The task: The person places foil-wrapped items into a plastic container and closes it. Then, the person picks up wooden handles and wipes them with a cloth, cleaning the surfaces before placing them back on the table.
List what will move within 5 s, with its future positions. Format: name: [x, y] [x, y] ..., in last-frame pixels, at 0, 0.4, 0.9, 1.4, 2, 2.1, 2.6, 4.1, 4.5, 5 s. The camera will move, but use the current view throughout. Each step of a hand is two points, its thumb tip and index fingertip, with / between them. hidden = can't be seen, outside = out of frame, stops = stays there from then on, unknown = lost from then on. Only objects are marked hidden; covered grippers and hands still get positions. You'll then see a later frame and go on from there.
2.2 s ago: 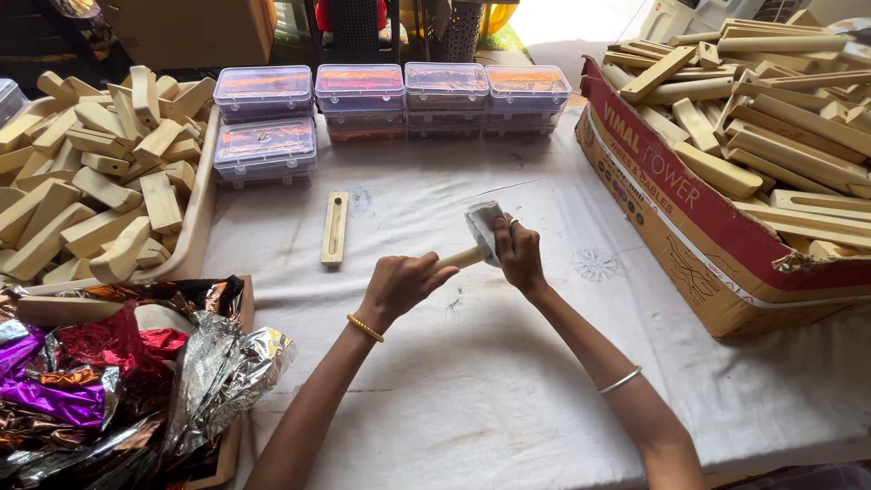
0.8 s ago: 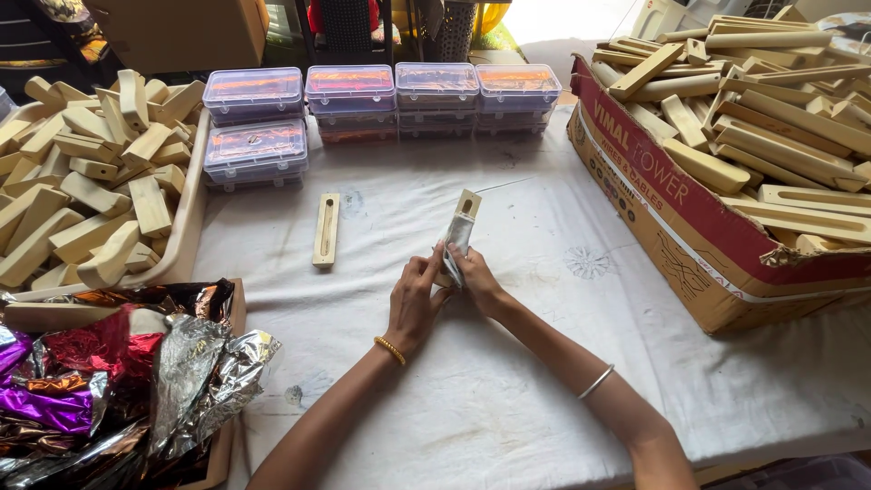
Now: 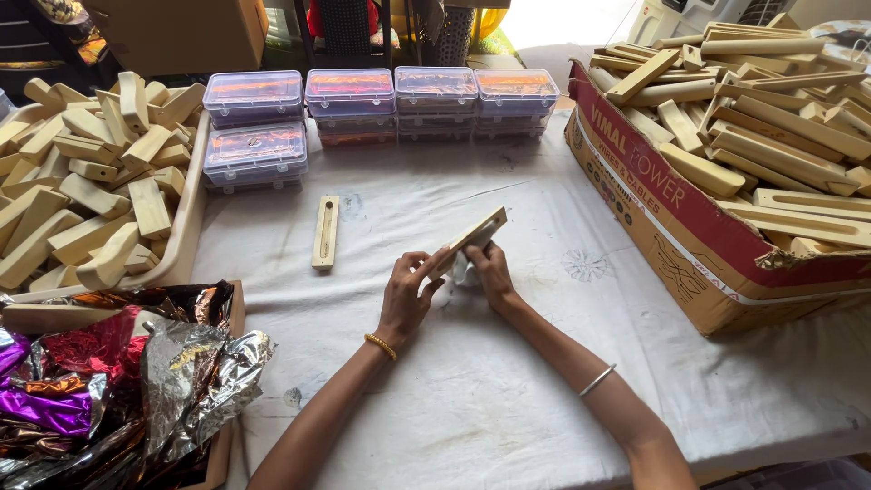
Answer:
grooved wooden handle: [467, 244] [465, 235] [461, 238] [472, 243] [422, 259] [419, 258] [398, 241] [435, 274] [446, 271] [438, 271]
small grey-white cloth: [470, 259] [457, 261] [456, 259] [483, 245] [440, 268] [438, 270] [443, 269] [463, 261] [474, 261] [469, 253]
left hand: [440, 283]/[445, 245] [439, 281]/[443, 240] [440, 283]/[444, 241] [458, 303]/[458, 257] [418, 254]/[412, 239] [414, 252]/[412, 242] [389, 232]/[386, 228] [436, 274]/[418, 280] [444, 279]/[424, 266] [437, 273]/[423, 284]
right hand: [467, 248]/[464, 247] [456, 251]/[455, 255] [457, 250]/[458, 260] [480, 236]/[465, 236] [429, 283]/[435, 276] [425, 287]/[437, 268] [432, 281]/[439, 250] [471, 248]/[461, 258] [485, 229]/[467, 260] [473, 243]/[466, 250]

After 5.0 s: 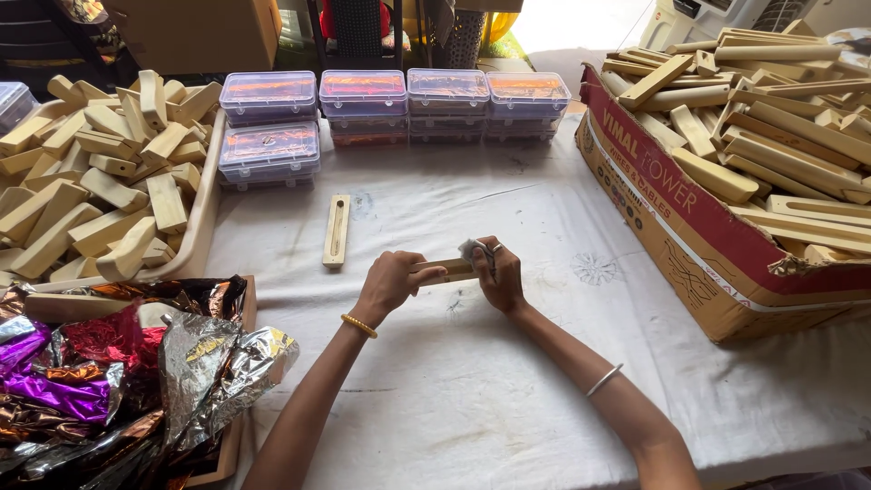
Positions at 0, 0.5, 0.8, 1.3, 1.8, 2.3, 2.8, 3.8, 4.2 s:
grooved wooden handle: [444, 271] [454, 266] [455, 262] [452, 260] [447, 261] [450, 258] [456, 257] [453, 255] [445, 262]
small grey-white cloth: [475, 253] [484, 253] [529, 204] [427, 261] [472, 249] [445, 271] [428, 278] [432, 270] [467, 257]
left hand: [442, 273]/[428, 285] [451, 275]/[439, 266] [439, 264]/[439, 261] [411, 254]/[429, 258] [420, 255]/[435, 260] [421, 255]/[435, 260] [419, 254]/[434, 261] [416, 253]/[427, 263] [423, 258]/[437, 262]
right hand: [479, 243]/[471, 250] [491, 226]/[478, 249] [515, 213]/[532, 200] [444, 272]/[444, 257] [480, 248]/[474, 245] [456, 270]/[444, 265] [436, 280]/[432, 270] [433, 295]/[431, 270] [453, 263]/[466, 252]

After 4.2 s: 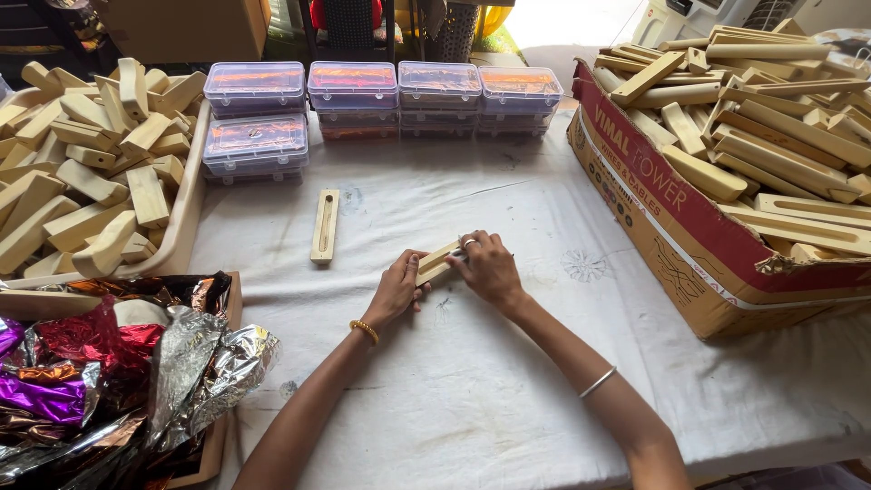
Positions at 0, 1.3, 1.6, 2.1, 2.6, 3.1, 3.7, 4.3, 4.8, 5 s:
grooved wooden handle: [440, 260] [435, 261] [436, 260] [449, 252] [445, 253] [444, 260] [453, 255] [458, 254] [449, 259] [461, 261]
small grey-white cloth: [461, 255] [448, 233] [454, 227] [445, 238] [466, 221] [459, 247] [433, 252] [428, 260] [475, 234] [481, 231]
left hand: [418, 255]/[431, 260] [417, 255]/[418, 263] [429, 267]/[425, 260] [434, 260]/[432, 255] [440, 274]/[437, 247] [434, 276]/[421, 239] [428, 276]/[415, 228] [421, 275]/[422, 234] [435, 267]/[432, 265] [446, 274]/[441, 265]
right hand: [448, 261]/[461, 249] [438, 257]/[445, 227] [446, 256]/[462, 221] [436, 269]/[442, 233] [452, 248]/[458, 218] [466, 256]/[460, 230] [451, 262]/[440, 241] [443, 263]/[429, 247] [482, 235]/[481, 225] [497, 224]/[485, 237]

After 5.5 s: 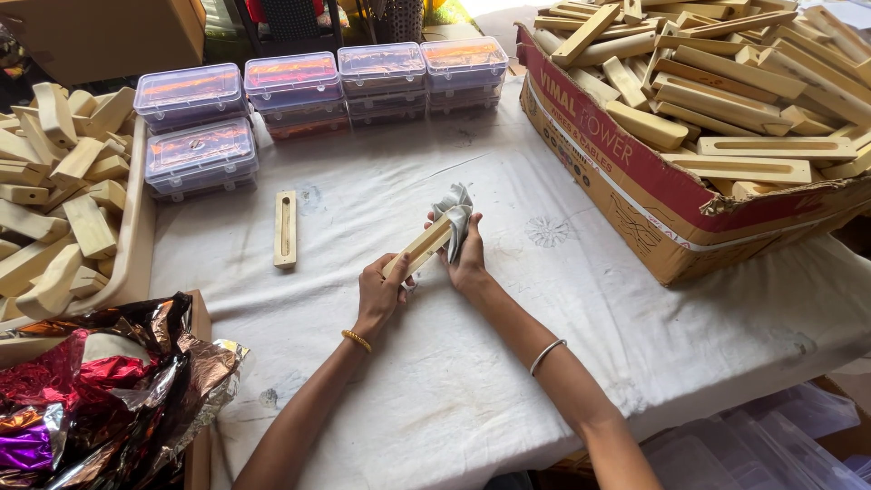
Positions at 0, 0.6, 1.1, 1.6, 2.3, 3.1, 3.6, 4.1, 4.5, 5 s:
grooved wooden handle: [423, 246] [433, 250] [441, 233] [424, 205] [378, 236] [410, 249] [424, 208] [402, 243] stops
small grey-white cloth: [455, 215] [454, 219] [438, 228] [408, 251] [424, 236] [532, 208] stops
grooved wooden handle: [284, 229] [284, 229] [284, 229] [284, 229] [284, 229] [284, 229] [376, 235] [403, 254] stops
left hand: [407, 253]/[413, 265] [415, 263]/[421, 269] [416, 266]/[418, 269] [392, 253]/[386, 257] [361, 239]/[347, 233] [364, 252]/[345, 220] [354, 255]/[347, 227] [376, 270]/[358, 219] [377, 271]/[369, 232] [372, 267]/[367, 236]
right hand: [481, 213]/[439, 207] [463, 207]/[448, 212] [455, 207]/[434, 215] [417, 223]/[403, 239] [426, 220]/[423, 234] [419, 263]/[428, 237] [430, 229]/[441, 205] [424, 255]/[416, 226] [423, 260]/[419, 233] [424, 258]/[423, 230]

